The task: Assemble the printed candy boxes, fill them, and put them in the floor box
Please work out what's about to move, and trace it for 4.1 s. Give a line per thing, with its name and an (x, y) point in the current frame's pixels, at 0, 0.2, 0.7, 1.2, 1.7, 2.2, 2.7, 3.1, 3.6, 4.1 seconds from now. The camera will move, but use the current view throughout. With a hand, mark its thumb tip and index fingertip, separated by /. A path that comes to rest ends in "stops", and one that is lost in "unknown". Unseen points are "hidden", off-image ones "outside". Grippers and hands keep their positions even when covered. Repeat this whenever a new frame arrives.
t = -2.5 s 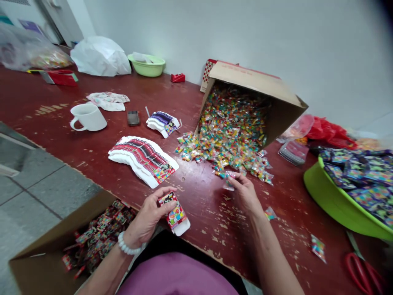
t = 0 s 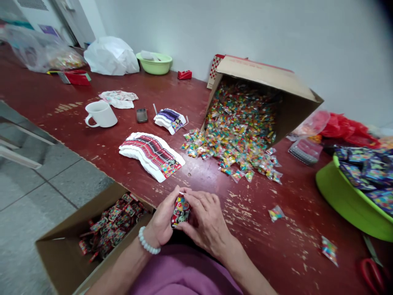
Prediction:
printed red candy box: (180, 211) (182, 217) (187, 222) (183, 223) (175, 225) hidden hidden hidden hidden hidden
printed red candy box: (170, 168) (170, 168) (170, 168) (170, 168) (170, 168) (169, 169) (174, 185) (180, 221) (185, 214) (191, 207)
left hand: (183, 189)/(191, 192) (186, 191)/(195, 195) (188, 196)/(204, 206) (189, 201)/(195, 206) (178, 200)/(186, 200) (107, 210)/(109, 202) (142, 187)/(144, 180) (182, 229)/(199, 222) (196, 212)/(198, 217) (193, 209)/(185, 186)
right hand: (179, 223)/(182, 197) (191, 205)/(189, 206) (194, 208)/(190, 210) (186, 221)/(185, 209) (174, 235)/(170, 203) (174, 171)/(182, 160) (185, 166)/(186, 169) (189, 192)/(187, 193) (193, 205)/(188, 206) (198, 197)/(202, 187)

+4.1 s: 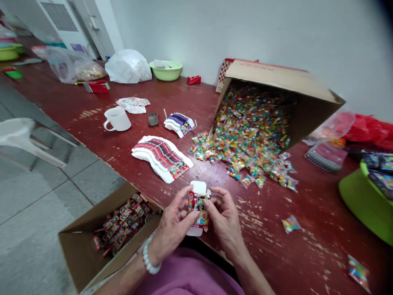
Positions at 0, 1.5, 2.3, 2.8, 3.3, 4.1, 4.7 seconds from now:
printed red candy box: (198, 211) (198, 226) (200, 225) (200, 212) (185, 209) (197, 222) (194, 220)
clear packet of colorful candy: hidden hidden hidden hidden (247, 182) (207, 207) hidden
left hand: (200, 212)/(192, 188) (200, 207)/(203, 203) (203, 207)/(212, 201) (206, 206)/(208, 198) (193, 203)/(192, 193) (203, 228)/(204, 214) (199, 203)/(207, 203)
right hand: (206, 201)/(209, 191) (211, 210)/(210, 214) (209, 210)/(210, 214) (234, 186)/(228, 182) (245, 183)/(248, 178) (213, 202)/(213, 198) (212, 206)/(208, 200)

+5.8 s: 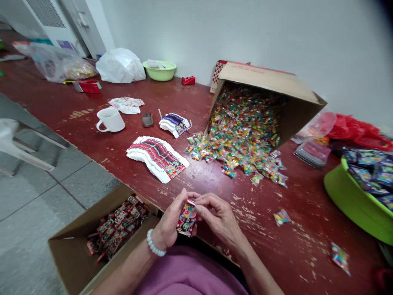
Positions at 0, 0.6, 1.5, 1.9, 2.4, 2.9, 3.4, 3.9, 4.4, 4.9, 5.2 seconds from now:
printed red candy box: (187, 218) (186, 218) (108, 214) hidden hidden hidden hidden hidden hidden hidden hidden
printed red candy box: (174, 169) (174, 169) (174, 169) (174, 168) (177, 216) (182, 209) (190, 206) (186, 221) (183, 217) (189, 216) (188, 217)
left hand: (187, 191)/(202, 195) (191, 195)/(202, 195) (117, 205)/(115, 200) (134, 198)/(133, 191) (178, 221)/(194, 218) (193, 212)/(195, 216) (191, 207)/(186, 186) (189, 203)/(191, 207) (186, 195)/(198, 199) (189, 194)/(204, 195) (194, 196)/(202, 193)
right hand: (196, 208)/(195, 210) (193, 212)/(192, 209) (178, 173)/(185, 160) (180, 165)/(187, 163) (186, 190)/(185, 192) (189, 202)/(185, 203) (196, 196)/(198, 189) (193, 203)/(195, 194) (194, 201)/(194, 206) (198, 201)/(200, 203) (198, 203)/(197, 209)

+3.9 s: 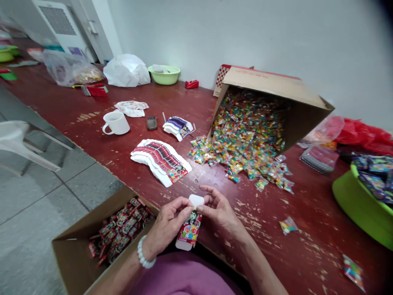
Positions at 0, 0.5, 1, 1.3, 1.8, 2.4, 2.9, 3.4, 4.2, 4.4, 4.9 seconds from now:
printed red candy box: (190, 227) (187, 222) (193, 222) (192, 222) (192, 223) (200, 217) (186, 221) (192, 215) (192, 224) (192, 225) (191, 227)
clear packet of colorful candy: hidden hidden hidden hidden (233, 175) (233, 175) (233, 180) (212, 212) hidden hidden hidden
left hand: (193, 209)/(195, 212) (190, 199)/(202, 204) (193, 199)/(207, 200) (198, 201)/(206, 198) (197, 200)/(209, 208) (203, 207)/(204, 201) (190, 215)/(188, 209) (195, 217)/(186, 208) (194, 201)/(203, 206) (196, 204)/(203, 206) (197, 202)/(206, 204)
right hand: (197, 208)/(199, 199) (198, 207)/(198, 211) (202, 206)/(204, 209) (202, 209)/(201, 215) (202, 207)/(197, 207) (218, 187)/(216, 185) (233, 181)/(237, 181) (218, 210)/(215, 209) (206, 216)/(202, 215) (202, 216)/(204, 209) (203, 214)/(201, 216)

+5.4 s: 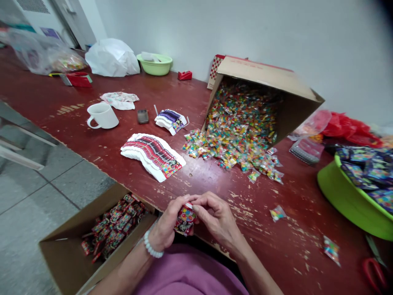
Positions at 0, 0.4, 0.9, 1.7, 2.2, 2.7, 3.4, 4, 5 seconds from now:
printed red candy box: (171, 168) (171, 168) (171, 168) (175, 222) (181, 211) (188, 208) (185, 220) (188, 218) (168, 247)
left hand: (189, 195)/(199, 198) (181, 191)/(190, 191) (101, 212)/(95, 205) (179, 226)/(195, 221) (196, 213)/(195, 215) (188, 206)/(185, 192) (186, 197)/(194, 198) (187, 194)/(201, 199) (171, 248)/(178, 226)
right hand: (193, 208)/(191, 210) (183, 225)/(179, 195) (174, 169)/(183, 157) (186, 194)/(186, 195) (192, 203)/(189, 205) (195, 198)/(195, 193) (195, 200)/(195, 203) (194, 199)/(195, 203) (225, 167)/(226, 165)

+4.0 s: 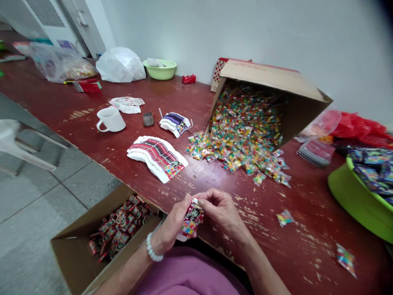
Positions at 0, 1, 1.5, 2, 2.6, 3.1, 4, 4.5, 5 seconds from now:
printed red candy box: (192, 220) (173, 249) (175, 224) (189, 223) (185, 217) (186, 221) (189, 223) (183, 219) hidden
clear packet of colorful candy: hidden (234, 169) (211, 192) (197, 208) hidden hidden hidden hidden hidden
left hand: (191, 195)/(205, 201) (175, 249)/(182, 228) (179, 227)/(180, 221) (195, 226)/(200, 214) (186, 194)/(198, 203) (192, 202)/(197, 198) (192, 196)/(204, 198) (183, 193)/(191, 194) (101, 209)/(100, 204)
right hand: (198, 201)/(199, 204) (230, 169)/(231, 167) (219, 191)/(218, 186) (207, 207)/(207, 204) (211, 196)/(209, 196) (197, 211)/(197, 198) (195, 207)/(197, 213) (186, 231)/(180, 200) (177, 171)/(184, 160)

